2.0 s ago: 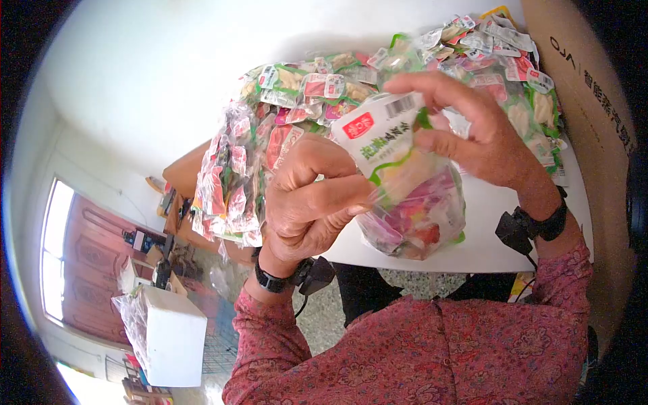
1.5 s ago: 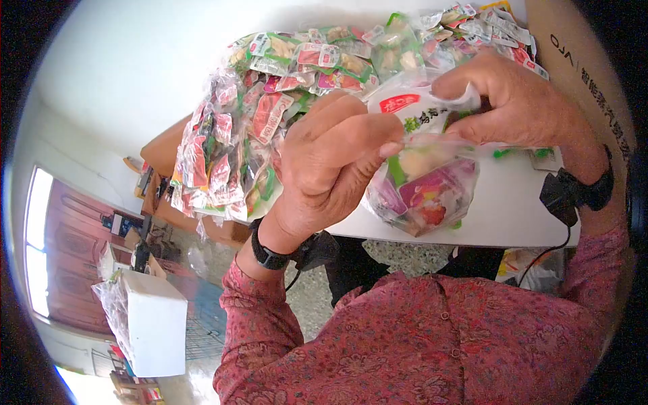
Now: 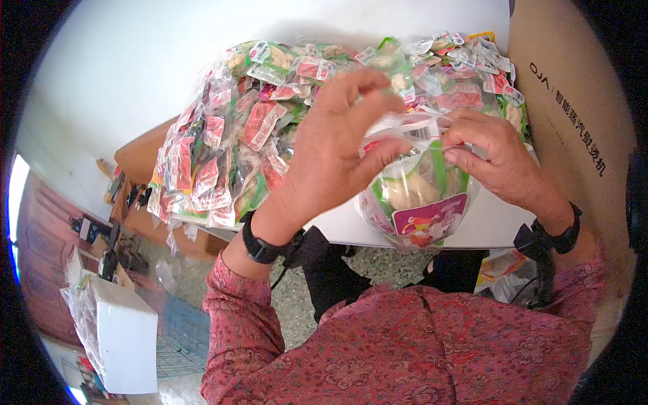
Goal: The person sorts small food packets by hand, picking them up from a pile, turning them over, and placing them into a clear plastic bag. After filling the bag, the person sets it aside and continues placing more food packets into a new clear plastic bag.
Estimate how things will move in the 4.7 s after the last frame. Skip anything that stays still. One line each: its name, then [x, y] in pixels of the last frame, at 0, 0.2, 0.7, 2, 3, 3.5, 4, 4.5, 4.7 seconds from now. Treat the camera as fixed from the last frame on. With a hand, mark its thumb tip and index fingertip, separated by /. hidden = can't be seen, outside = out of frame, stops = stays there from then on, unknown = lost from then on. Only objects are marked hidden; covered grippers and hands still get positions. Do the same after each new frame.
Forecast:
green and white food packet: [413, 172] [403, 176] [409, 176] [302, 81] hidden hidden hidden hidden hidden
clear plastic bag filled with food packets: [415, 184] [411, 188] [416, 183] [331, 109] outside [261, 0] [274, 25] [285, 30] [276, 38]
left hand: [400, 143]/[398, 120] [399, 155]/[396, 124] [385, 239]/[373, 131] [313, 157]/[282, 121] [263, 9]/[248, 6] [267, 1]/[246, 0] [272, 36]/[263, 37] [276, 21]/[278, 16] [255, 38]/[258, 35]
right hand: [452, 156]/[460, 148] [445, 159]/[447, 149] [457, 151]/[452, 143] [398, 90]/[395, 67] [376, 93]/[370, 86] [375, 100]/[373, 93] stops

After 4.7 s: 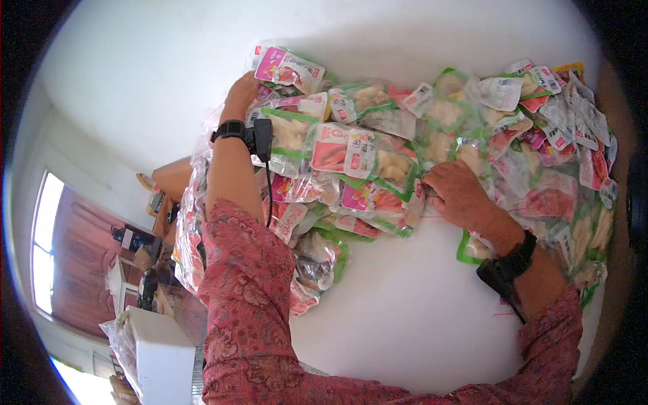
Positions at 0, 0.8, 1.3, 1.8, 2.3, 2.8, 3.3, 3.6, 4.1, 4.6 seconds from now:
clear zip plastic bag: [451, 134] [451, 134] [456, 139] [466, 146] [415, 316] [433, 298] [466, 264] [463, 275] [461, 271] [453, 280]
clear zip plastic bag: [537, 200] [537, 200] [537, 200] [537, 200] [537, 200] [537, 200] [537, 200] [542, 243] [400, 27] [361, 94]
left hand: [259, 81]/[262, 74] [244, 70]/[240, 62] [430, 227]/[438, 206] [450, 254]/[437, 220] [394, 315]/[404, 302] [421, 284]/[431, 281] [452, 265]/[455, 265] [450, 279]/[451, 281] [449, 279]/[452, 279] [443, 274]/[449, 280]
right hand: [434, 198]/[431, 184] [433, 199]/[431, 185] [437, 199]/[432, 192] [461, 172]/[465, 168] [401, 289]/[411, 280] [411, 287]/[405, 265] [514, 343]/[509, 313] [535, 291]/[536, 288] [386, 18]/[391, 21] [388, 127]/[377, 101]

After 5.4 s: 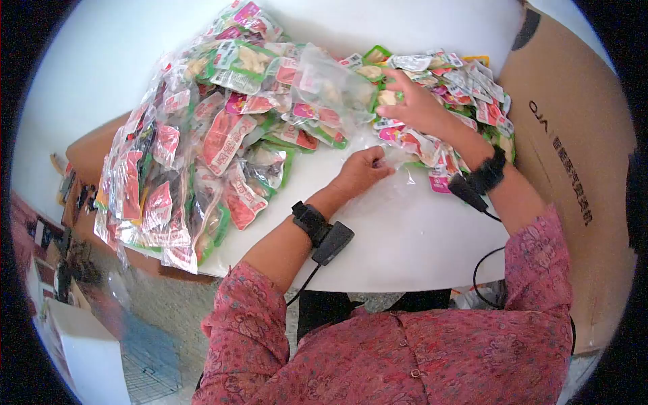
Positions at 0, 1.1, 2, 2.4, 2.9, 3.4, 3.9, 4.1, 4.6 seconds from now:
clear zip plastic bag: [387, 190] [391, 179] [402, 198] [414, 147] [405, 174] [359, 237] [391, 244] [389, 244] [383, 237]
clear zip plastic bag: [332, 83] [313, 28] [375, 40] stops
left hand: [391, 172]/[376, 167] [393, 174]/[377, 170] [384, 149]/[387, 162] [376, 130]/[378, 150] [369, 190]/[370, 192] [391, 188]/[407, 174] [416, 193]/[420, 187] [413, 204]/[417, 199] [406, 167]/[401, 176]
right hand: [383, 109]/[384, 76] [333, 52]/[327, 41] [385, 184]/[394, 147] [432, 142]/[430, 139] [452, 147]/[443, 141] [410, 191]/[409, 195] [416, 190]/[413, 186] [415, 188]/[409, 187] [429, 178]/[423, 176]

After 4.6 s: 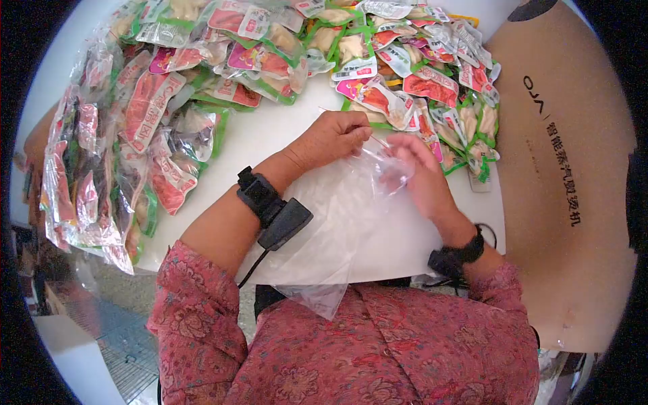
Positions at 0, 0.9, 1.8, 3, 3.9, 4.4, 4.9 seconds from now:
clear zip plastic bag: [339, 218] [342, 213] [338, 216] [332, 206] [339, 214] [340, 220] [337, 221]
pink and white food packet: [377, 101] [403, 111] [379, 122] [354, 89] [384, 91] stops
left hand: [372, 131]/[364, 142] [363, 136]/[361, 137] [365, 127]/[367, 123] [335, 95]/[348, 103] [364, 117]/[363, 105] [368, 126]/[368, 101] [360, 120]/[363, 108]
right hand: [401, 148]/[392, 143] [401, 114]/[398, 85] [393, 98]/[393, 79] [395, 103]/[372, 104] [382, 113]/[367, 103] [404, 94]/[373, 101] [401, 95]/[369, 104]

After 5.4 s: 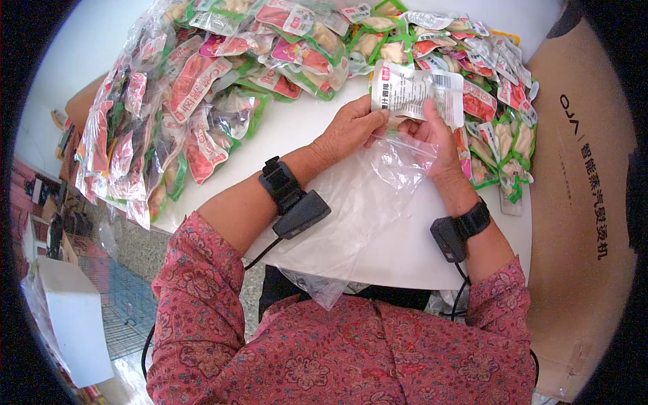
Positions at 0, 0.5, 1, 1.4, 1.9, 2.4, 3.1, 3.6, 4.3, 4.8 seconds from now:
pink and white food packet: [417, 94] [415, 95] [417, 96] [418, 95] [417, 96] [416, 96] [418, 95] [417, 117] [393, 91] [412, 96]
left hand: [386, 114]/[387, 119] [379, 108]/[387, 123] [382, 110]/[385, 126] [385, 113]/[385, 124] [387, 119]/[388, 124] [392, 123]/[394, 121] [388, 106]/[385, 105] [378, 88]/[400, 108] [366, 85]/[371, 90] [389, 110]/[396, 108]
right hand: [431, 100]/[408, 104] [428, 101]/[409, 103] [424, 105]/[409, 107] [422, 109]/[408, 111] [421, 109]/[407, 110] [419, 109]/[406, 112] [415, 111]/[408, 103] [418, 115]/[415, 90] [431, 100]/[411, 90] [454, 95]/[442, 87]

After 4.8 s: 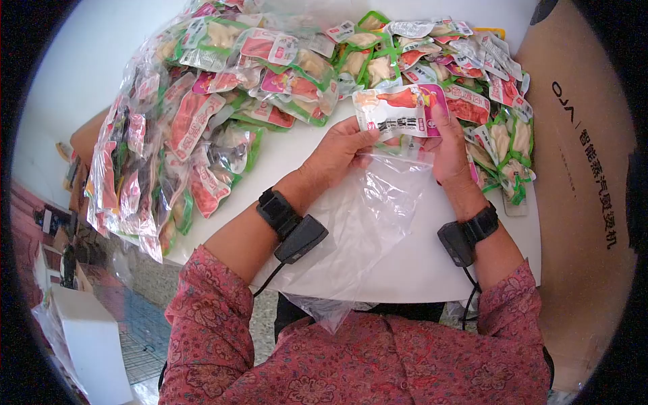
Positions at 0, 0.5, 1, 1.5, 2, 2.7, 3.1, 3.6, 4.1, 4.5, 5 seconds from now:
pink and white food packet: [400, 112] [397, 109] [389, 108] [391, 109] [393, 111] [400, 114] [398, 114] [401, 118] [404, 123] [409, 125] [412, 124]
left hand: [379, 131]/[386, 127] [381, 128]/[381, 131] [363, 114]/[362, 118] [362, 113]/[365, 119] [365, 115]/[370, 121] [373, 122]/[379, 133] [365, 114]/[378, 132] [368, 120]/[374, 122] [365, 114]/[371, 121] [378, 132]/[378, 139] [388, 149]/[386, 153]
right hand: [442, 105]/[429, 98] [430, 115]/[423, 102] [406, 126]/[400, 117] [410, 125]/[402, 113] [414, 121]/[402, 106] [422, 116]/[412, 113] [424, 114]/[413, 112] [427, 114]/[416, 109] [438, 109]/[426, 105] [445, 110]/[431, 107] [423, 117]/[411, 110]

